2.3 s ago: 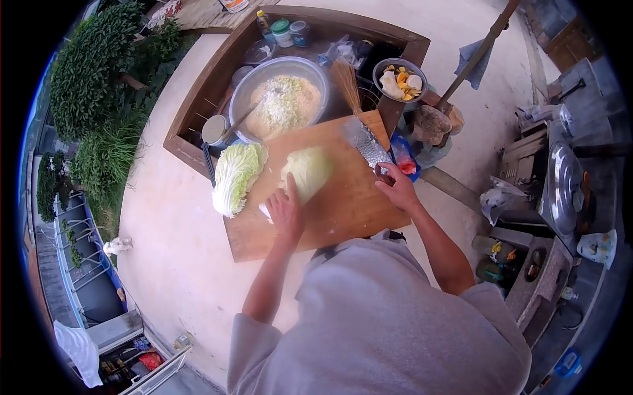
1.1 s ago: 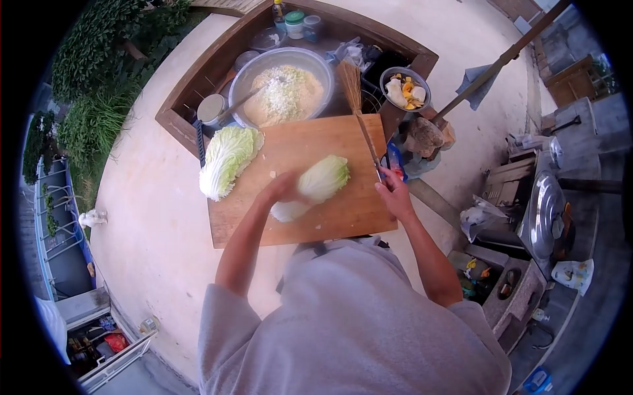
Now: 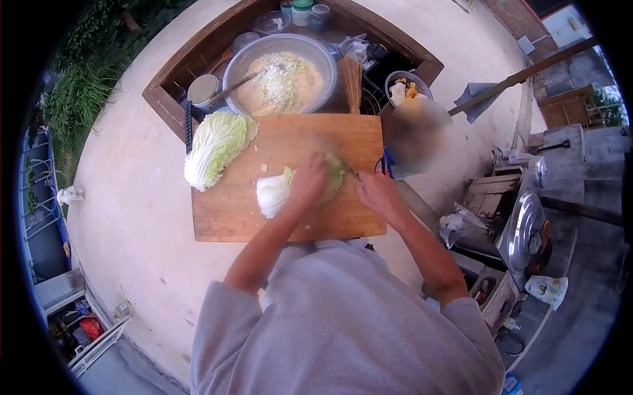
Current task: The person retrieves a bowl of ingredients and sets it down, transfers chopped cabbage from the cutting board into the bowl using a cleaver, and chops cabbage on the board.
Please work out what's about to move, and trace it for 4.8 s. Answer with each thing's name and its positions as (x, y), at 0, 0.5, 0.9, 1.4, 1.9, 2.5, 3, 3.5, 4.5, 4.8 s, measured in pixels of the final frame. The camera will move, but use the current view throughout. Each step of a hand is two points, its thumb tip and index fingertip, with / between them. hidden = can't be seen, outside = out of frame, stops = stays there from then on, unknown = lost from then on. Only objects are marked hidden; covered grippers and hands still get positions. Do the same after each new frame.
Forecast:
pale napa cabbage half: (295, 186) (292, 186) (292, 186) (293, 186) (292, 185) (292, 186) (290, 188) (289, 188) (284, 187) (281, 189)
steel cleaver: (345, 166) (323, 144) (324, 154) (321, 150) (324, 152) (327, 158) (317, 153) (318, 153) (316, 155) (317, 164)
left hand: (324, 174)/(325, 167) (324, 177)/(328, 165) (323, 175)/(326, 166) (323, 173)/(324, 166) (324, 172)/(324, 168) (324, 172)/(323, 168) (324, 174)/(322, 171) (324, 176)/(321, 171) (313, 183)/(317, 176) (316, 182)/(316, 176)
right hand: (361, 185)/(363, 183) (346, 169)/(350, 167) (348, 180)/(351, 178) (345, 176)/(349, 178) (349, 179)/(354, 180) (348, 188)/(353, 189) (342, 186)/(347, 187) (338, 182)/(343, 184) (336, 188)/(338, 187) (345, 199)/(350, 199)

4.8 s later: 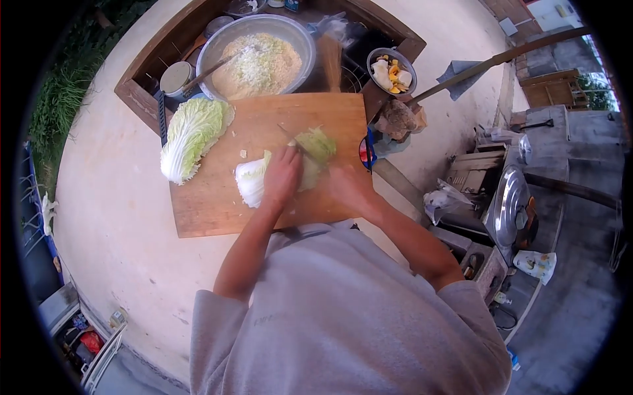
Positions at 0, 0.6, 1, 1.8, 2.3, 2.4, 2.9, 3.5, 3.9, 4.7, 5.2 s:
pale napa cabbage half: (263, 175) (263, 177) (263, 175) (262, 176) (260, 177) (260, 177) (260, 177) (267, 174) (255, 174) stops
steel cleaver: (300, 146) (295, 143) (303, 149) (302, 152) (298, 150) (291, 146) (287, 144) (297, 152) (291, 150) stops
left hand: (299, 164)/(299, 159) (297, 164)/(298, 159) (297, 164)/(297, 161) (297, 164)/(294, 159) (293, 163)/(291, 160) (294, 162)/(292, 160) (295, 163)/(292, 160) (291, 173)/(294, 164) (289, 172)/(292, 165) (286, 171)/(285, 167) (288, 170)/(286, 165)
right hand: (331, 180)/(336, 181) (322, 173)/(327, 172) (329, 180)/(334, 181) (326, 180)/(331, 180) (321, 181)/(327, 180) (314, 174)/(319, 174) (310, 175)/(315, 174) (326, 182)/(331, 181) (314, 184)/(320, 183) (302, 178)/(309, 177) (303, 179)/(308, 176)

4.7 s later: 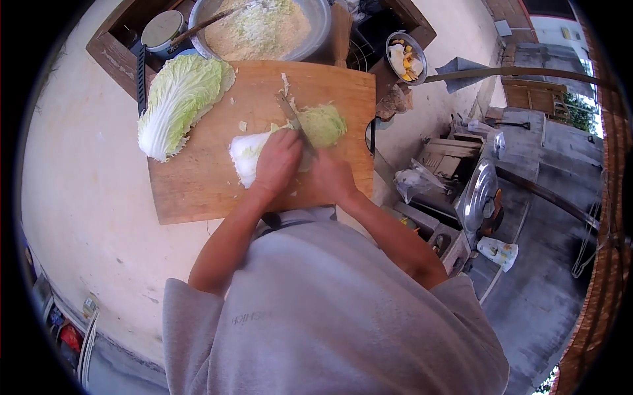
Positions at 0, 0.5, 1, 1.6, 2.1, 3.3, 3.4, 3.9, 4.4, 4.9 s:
steel cleaver: (295, 122) (298, 124) (309, 143) (299, 139) (304, 145) (294, 141) (298, 151) (289, 139) (282, 133) (273, 129)
left hand: (298, 152)/(298, 148) (302, 151)/(301, 146) (300, 152)/(299, 149) (297, 152)/(296, 149) (293, 151)/(291, 149) (283, 157)/(283, 153) (284, 157)/(282, 156) (282, 157)/(281, 156) stops
right hand: (314, 161)/(320, 159) (314, 161)/(319, 158) (327, 180)/(333, 176) (312, 174)/(318, 172) (322, 181)/(329, 180) (317, 176)/(323, 176) (321, 184)/(327, 184) (316, 176)/(323, 173) (304, 170)/(310, 169) (294, 164)/(301, 164)

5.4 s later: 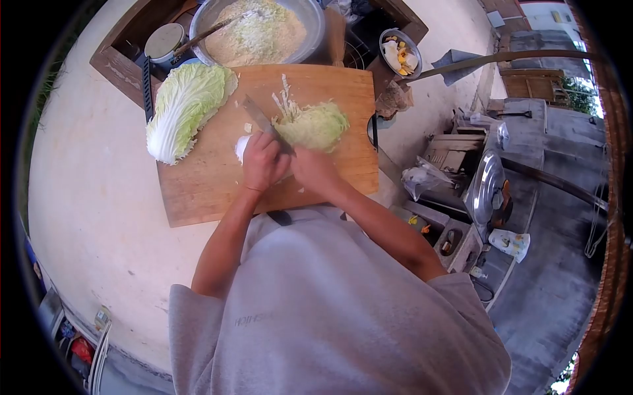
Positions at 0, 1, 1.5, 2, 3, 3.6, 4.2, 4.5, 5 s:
pale napa cabbage half: (247, 148) (247, 145) (249, 143) (248, 145) (263, 153) (272, 166) (271, 160) (274, 164) (266, 162)
steel cleaver: (266, 124) (277, 146) (278, 146) (271, 138) (265, 145) (272, 135) (271, 142) (272, 147) (272, 154)
left hand: (282, 153)/(277, 154) (270, 156)/(271, 150) (269, 156)/(267, 151) (267, 156)/(265, 152) (264, 156)/(261, 153) (276, 180)/(264, 152) (277, 175)/(255, 148) (268, 173)/(261, 151) (263, 165)/(264, 157)
right hand: (292, 160)/(298, 159) (303, 178)/(309, 177) (307, 178)/(315, 176) (294, 171)/(302, 168) (290, 178)/(297, 177) (297, 164)/(304, 162) (303, 174)/(305, 169) (301, 178)/(303, 174) (307, 187)/(312, 184)

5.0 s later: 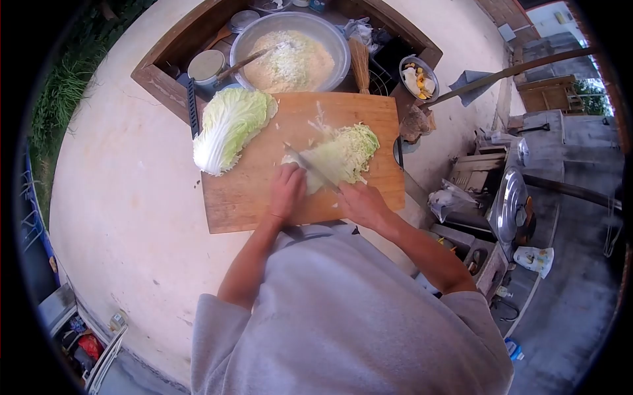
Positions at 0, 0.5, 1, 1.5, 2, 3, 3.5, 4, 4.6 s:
steel cleaver: (312, 169) (295, 158) (310, 170) (302, 161) (305, 171) (298, 162) (290, 165) (300, 175) (296, 170)
left hand: (302, 180)/(304, 172) (302, 177)/(302, 169) (302, 178)/(302, 170) (297, 180)/(300, 173) (296, 178)/(296, 171) (296, 179)/(297, 175) stops
right hand: (341, 198)/(346, 195) (321, 185)/(325, 182) (342, 194)/(346, 192) (326, 187)/(332, 185) (336, 201)/(340, 196) (323, 188)/(329, 185) (318, 189)/(323, 188) (332, 199)/(338, 198) (324, 197)/(330, 195)

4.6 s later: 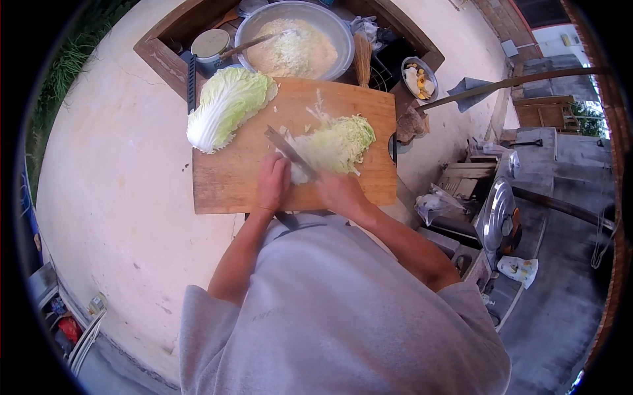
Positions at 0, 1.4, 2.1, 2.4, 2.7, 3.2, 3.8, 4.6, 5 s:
steel cleaver: (291, 153) (287, 146) (281, 144) (284, 155) (282, 158) (281, 154) (276, 157) (306, 152) (307, 153)
left hand: (287, 166)/(288, 161) (282, 167)/(281, 163) (281, 168)/(281, 163) (281, 171)/(281, 165) (281, 169)/(280, 163) (281, 172)/(281, 167) (280, 172)/(281, 168) (286, 185)/(285, 169) (280, 178)/(279, 167)
right hand: (317, 183)/(323, 181) (311, 176)/(317, 174) (303, 171)/(309, 171) (312, 182)/(318, 181) (310, 185)/(316, 185) (309, 182)/(314, 181) (305, 186)/(310, 187) (325, 184)/(331, 185) (325, 186)/(330, 186)

